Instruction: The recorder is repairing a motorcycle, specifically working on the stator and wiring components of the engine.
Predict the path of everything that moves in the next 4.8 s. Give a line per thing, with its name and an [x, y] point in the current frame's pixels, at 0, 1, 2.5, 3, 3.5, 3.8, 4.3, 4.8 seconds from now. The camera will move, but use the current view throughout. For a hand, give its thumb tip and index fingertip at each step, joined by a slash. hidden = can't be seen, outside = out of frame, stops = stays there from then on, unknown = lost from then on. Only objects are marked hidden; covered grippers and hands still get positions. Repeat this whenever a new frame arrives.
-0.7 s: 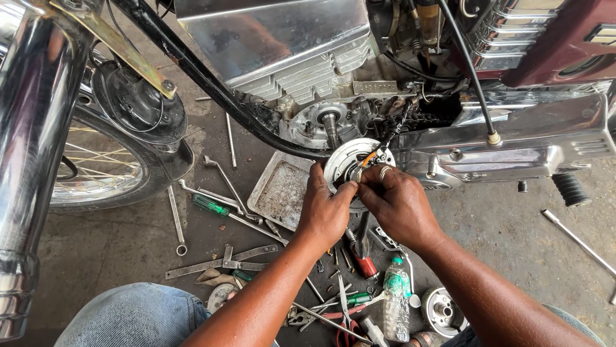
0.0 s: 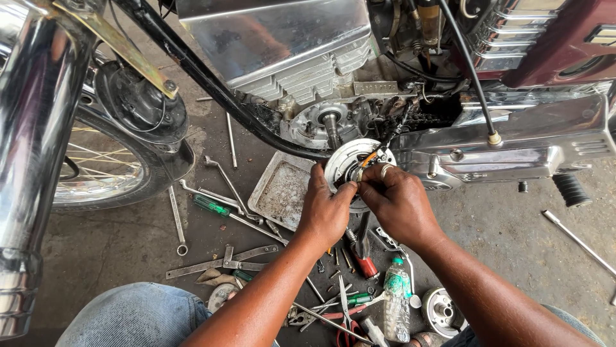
small pale wire sleeve: [358, 174] [407, 183] [367, 208] [347, 196] [362, 202] [378, 235] [382, 263] hidden
red-handled scissors: [346, 319] [346, 319] [346, 323] [334, 316] [371, 288] [400, 312] [396, 320] [397, 321]
left hand: [351, 182]/[338, 163] [355, 183]/[322, 161] [360, 218]/[362, 220] [342, 204]/[345, 205] [351, 210]/[354, 212] [365, 237]/[363, 246] [373, 265]/[368, 271] [370, 268]/[367, 274]
right hand: [361, 187]/[364, 182] [417, 181]/[413, 184] outside/[358, 344] outside [365, 299]/[364, 294] [388, 342]/[390, 317] outside/[386, 333] [381, 344]/[384, 340]

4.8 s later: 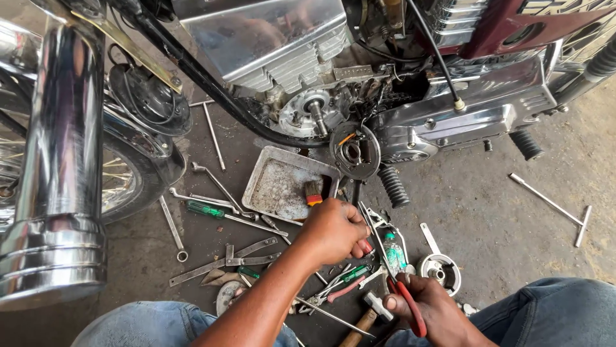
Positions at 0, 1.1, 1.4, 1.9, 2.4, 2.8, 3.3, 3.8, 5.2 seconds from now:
small pale wire sleeve: hidden [347, 197] [375, 203] [369, 191] [369, 169] [384, 147] hidden hidden hidden
red-handled scissors: [396, 280] [337, 286] stops
left hand: [367, 230]/[365, 236] [338, 196]/[338, 178] [366, 202]/[368, 177] [367, 196]/[370, 192] [365, 173]/[368, 177] [339, 182]/[327, 172] [342, 168]/[336, 166] [346, 169]/[337, 170] [348, 171]/[337, 170]
right hand: [385, 297]/[387, 297] [380, 236]/[373, 224] [386, 206]/[374, 195] [380, 192]/[371, 189] [374, 176]/[368, 172] [393, 142]/[390, 143] [366, 150]/[366, 147] [356, 154]/[356, 151] [353, 163]/[350, 156]

